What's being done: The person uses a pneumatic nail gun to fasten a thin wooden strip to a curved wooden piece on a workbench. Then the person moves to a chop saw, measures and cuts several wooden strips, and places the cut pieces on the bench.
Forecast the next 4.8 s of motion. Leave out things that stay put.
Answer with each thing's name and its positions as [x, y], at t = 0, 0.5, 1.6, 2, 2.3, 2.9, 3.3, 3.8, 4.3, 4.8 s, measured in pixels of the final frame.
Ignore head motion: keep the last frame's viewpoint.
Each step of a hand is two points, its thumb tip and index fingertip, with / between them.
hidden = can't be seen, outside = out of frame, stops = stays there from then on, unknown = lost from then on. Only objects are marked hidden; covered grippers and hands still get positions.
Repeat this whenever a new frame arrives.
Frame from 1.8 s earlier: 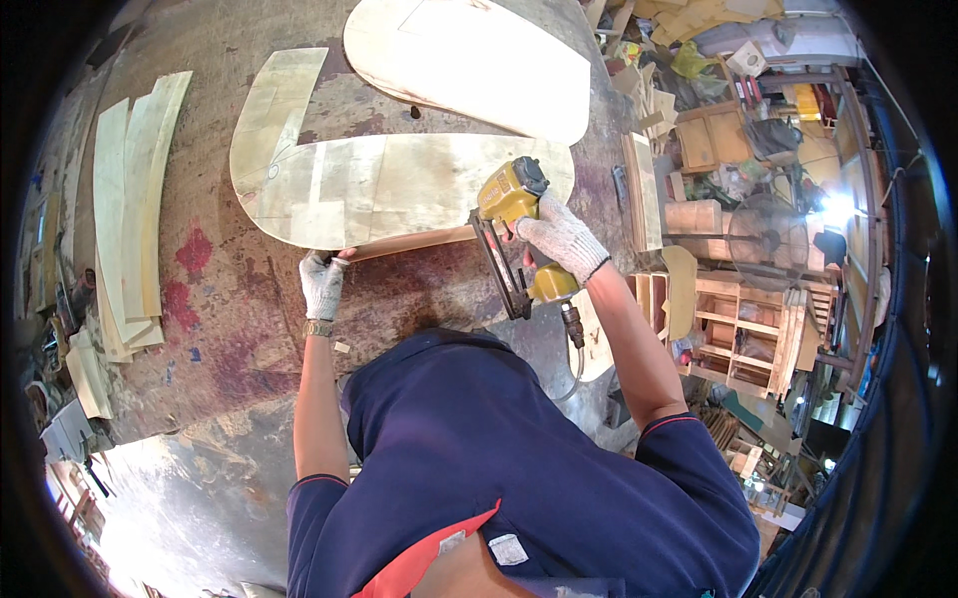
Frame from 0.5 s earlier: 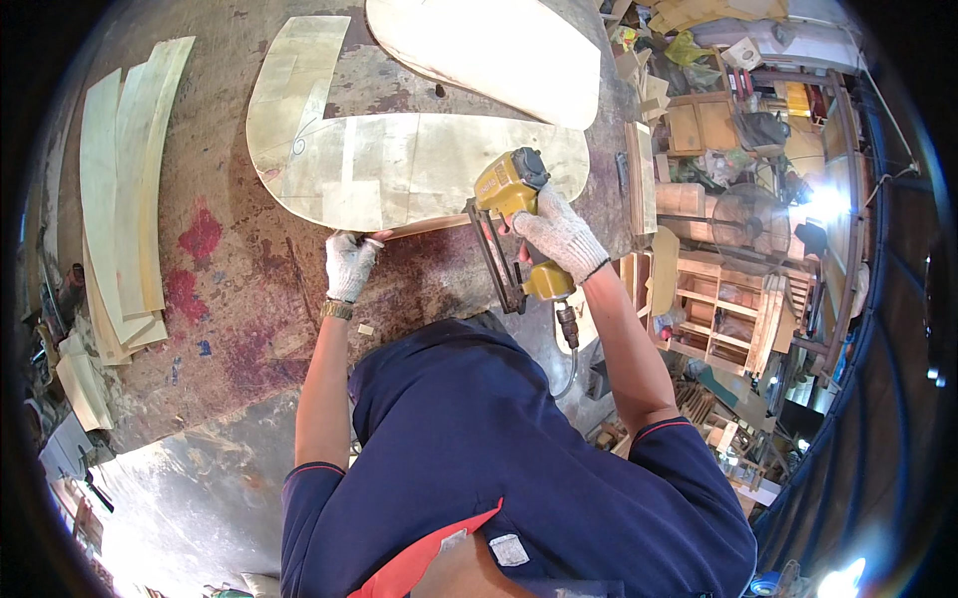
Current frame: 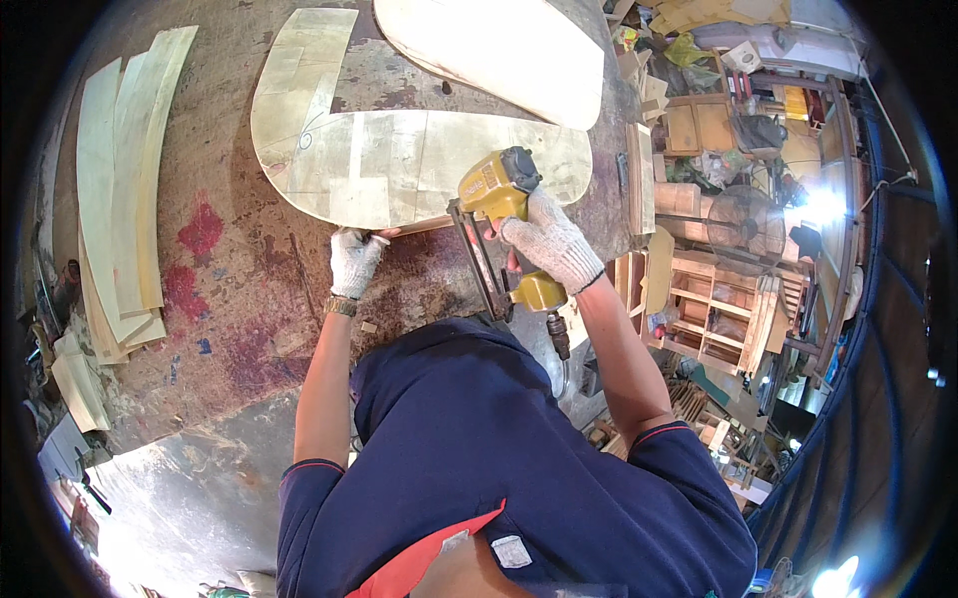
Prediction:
yellow pneumatic nail gun: [500, 218] [483, 218] [463, 221] [448, 222] [448, 222] [579, 258] [587, 204] [602, 235] [592, 249] [592, 249]
left hand: [390, 229]/[381, 237] [394, 230]/[388, 228] [353, 210]/[324, 189] [355, 210]/[317, 185] [354, 210]/[318, 186] [321, 224]/[298, 221] [344, 318]/[323, 316] [350, 379]/[337, 374] [300, 504]/[292, 489] [312, 539]/[305, 528]
right hand: [505, 222]/[503, 187] [487, 226]/[482, 185] [464, 231]/[464, 196] [447, 234]/[449, 197] [447, 234]/[452, 203] [577, 261]/[585, 246] [576, 221]/[597, 197] [544, 201]/[567, 175] [343, 332]/[329, 310] [219, 376]/[208, 350]

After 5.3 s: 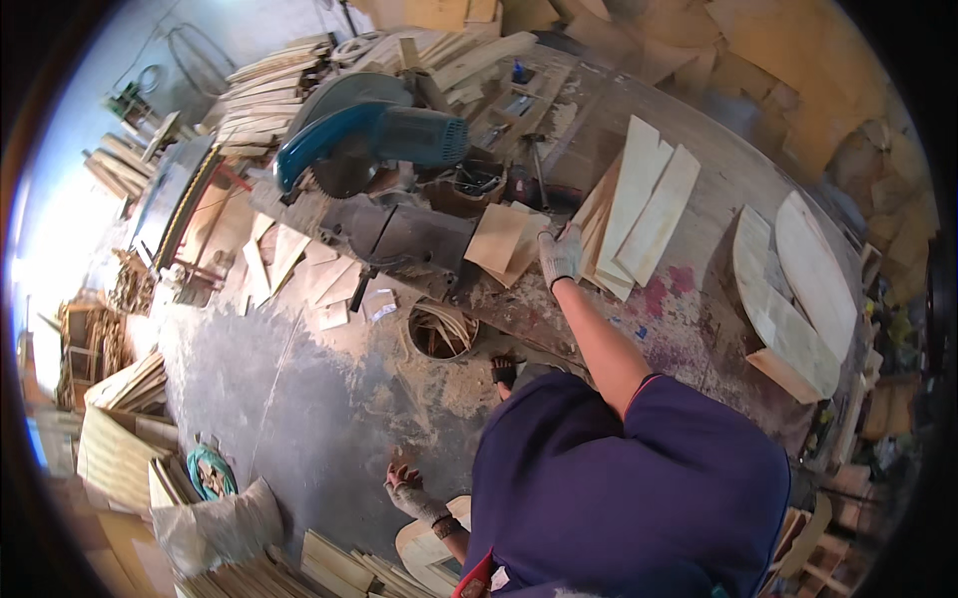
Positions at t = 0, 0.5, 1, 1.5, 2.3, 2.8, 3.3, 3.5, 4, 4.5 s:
long thin plywood strip: [660, 214] [664, 212] [598, 283] [487, 344] [334, 300] [335, 309] [358, 313] [352, 326] [367, 325] [363, 328]
stack of short plywood pieces: [506, 242] [506, 242] [506, 242] [512, 244] [522, 247] [508, 243] [586, 203] [621, 183] [601, 154] [598, 156]
left hand: [387, 476]/[389, 467] [326, 382]/[334, 376] [335, 290]/[347, 288] [416, 314]/[440, 324] [277, 290]/[300, 292] [268, 324]/[287, 319] [282, 334]/[302, 331] [280, 349]/[299, 346] [286, 349]/[303, 347] [286, 358]/[306, 355]
right hand: [545, 229]/[570, 227] [624, 255]/[656, 259] [554, 340]/[564, 333] [427, 477]/[465, 463] [542, 256]/[563, 277] [514, 255]/[523, 260] [593, 214]/[600, 221] [622, 186]/[632, 200] [596, 172]/[625, 168] [603, 157]/[624, 164]

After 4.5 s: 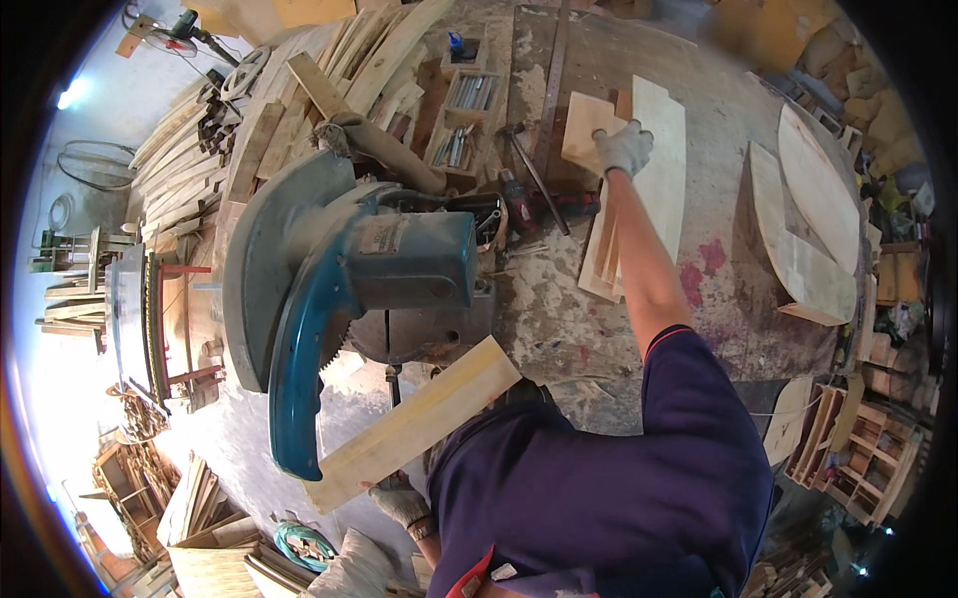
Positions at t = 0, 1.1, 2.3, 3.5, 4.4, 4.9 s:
long thin plywood strip: [415, 423] [408, 427] [394, 322] [382, 331] stops
long steel ruler: [554, 82] [562, 90] [712, 401] [701, 451] [433, 395] [483, 304]
left hand: [356, 483]/[370, 466] [361, 482]/[371, 461] [396, 327]/[410, 339] [366, 339]/[354, 311] [292, 344]/[296, 332] [315, 297]/[312, 296]
right hand: [596, 129]/[621, 130] [548, 121]/[549, 133] [656, 450]/[613, 435] [562, 508]/[533, 499] [486, 408]/[512, 415] [570, 312]/[575, 291]

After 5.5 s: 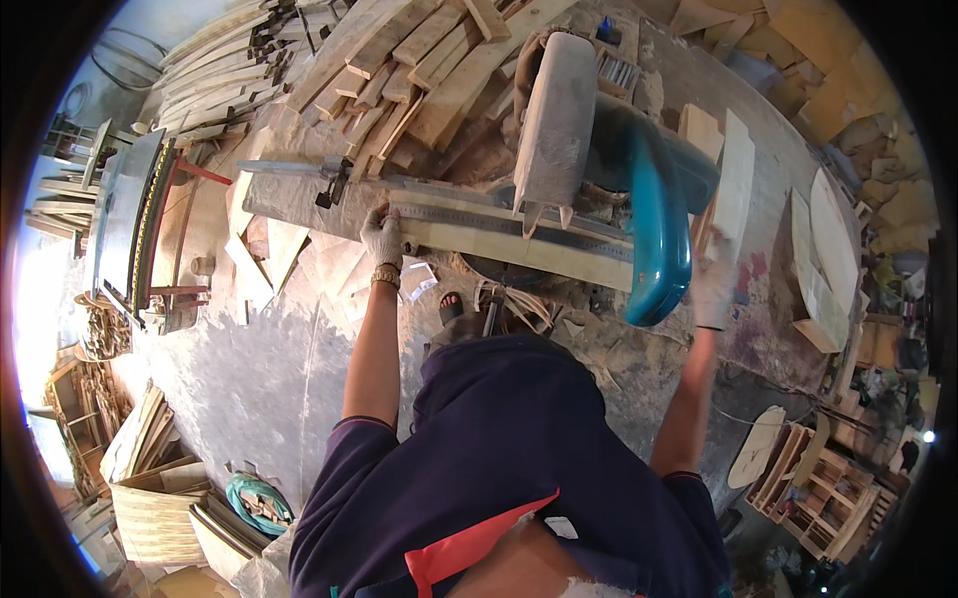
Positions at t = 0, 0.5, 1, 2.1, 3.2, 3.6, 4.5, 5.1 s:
blue and white pen: hidden hidden hidden hidden [553, 299] [515, 301] [587, 269] [616, 274]
left hand: [394, 209]/[389, 204] [397, 209]/[394, 205] [394, 208]/[392, 204] [366, 255]/[346, 251] [531, 283]/[548, 281] [438, 242]/[449, 242] [395, 205]/[389, 198] [399, 207]/[397, 200]
right hand: [692, 248]/[711, 229] [861, 340]/[887, 320] [825, 363]/[843, 346] [775, 364]/[781, 356] [567, 298]/[554, 312] [519, 303]/[524, 311] [584, 281]/[590, 263] [611, 270]/[615, 258]

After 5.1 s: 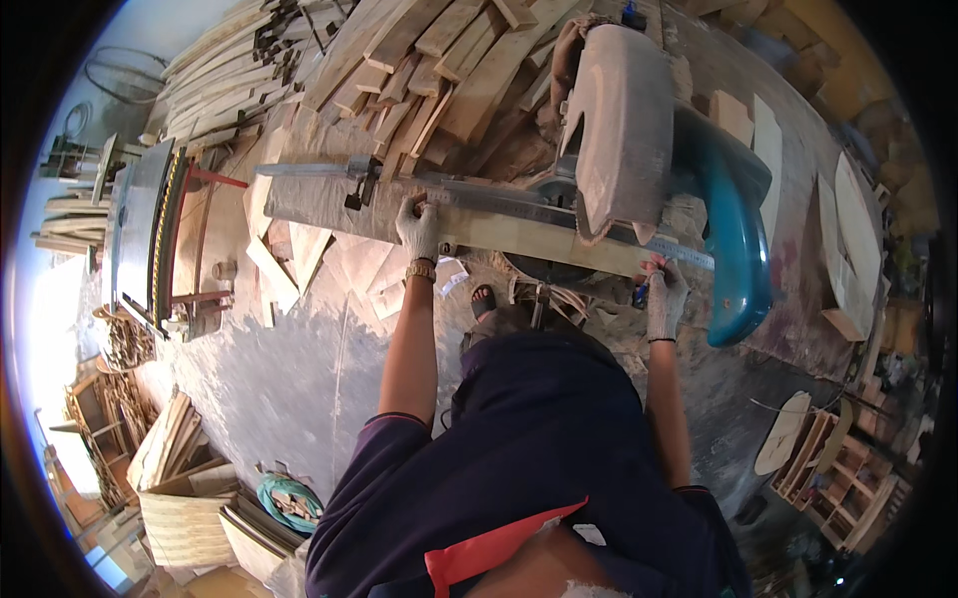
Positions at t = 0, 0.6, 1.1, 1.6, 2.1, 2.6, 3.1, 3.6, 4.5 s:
long steel ruler: [614, 230] [624, 233] [628, 235] [619, 233] [619, 232] [621, 234] [622, 235] [668, 249] [777, 215]
blue and white pen: [656, 268] hidden hidden [642, 258] [605, 242] [601, 242] [601, 242] [671, 277] [693, 253]
left hand: [431, 204]/[429, 197] [424, 201]/[423, 192] [423, 201]/[421, 195] [420, 200]/[421, 193] [420, 200]/[420, 193] [419, 200]/[420, 193] [417, 201]/[420, 193] [463, 222]/[459, 198] [624, 301]/[614, 294]
right hand: [651, 264]/[654, 252] [694, 258]/[687, 257] [700, 274]/[697, 273] [627, 250]/[619, 247] [588, 235]/[590, 234] [584, 237]/[585, 232] [583, 237]/[583, 233] [673, 255]/[673, 250] [704, 238]/[686, 229]

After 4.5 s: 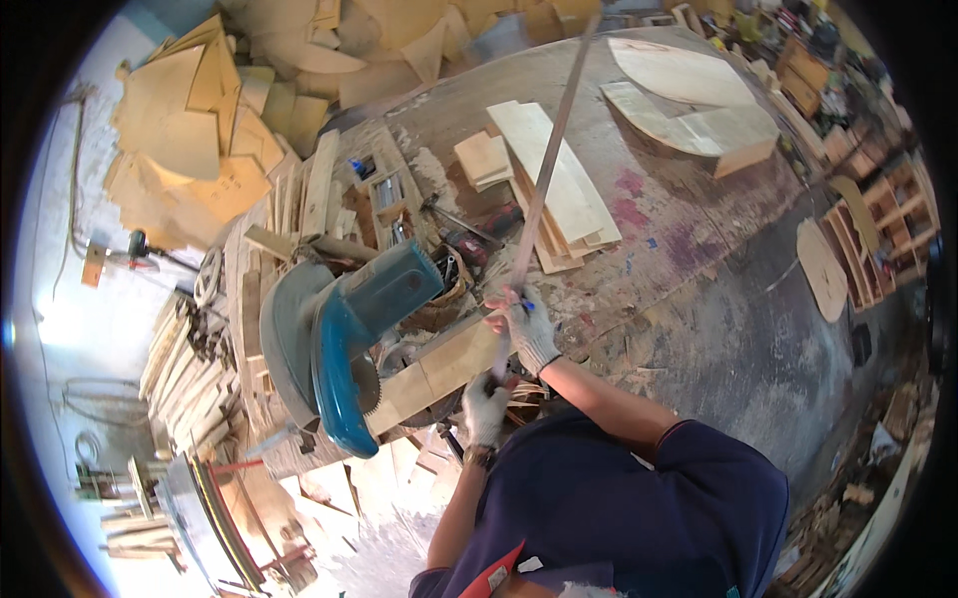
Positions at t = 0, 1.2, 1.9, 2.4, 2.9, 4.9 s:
long steel ruler: [539, 202] [526, 304] stops
blue and white pen: [518, 303] [500, 402] [403, 487] [389, 486] [392, 501] hidden
left hand: [509, 383]/[502, 383] [418, 436]/[424, 430] [377, 472]/[384, 467] [368, 492]/[378, 483] [393, 523]/[405, 529] [399, 524]/[384, 505]
right hand: [510, 287]/[500, 291] [482, 406]/[483, 406] [392, 489]/[399, 481] [376, 493]/[384, 485] [380, 496]/[398, 495] [152, 338]/[174, 260]

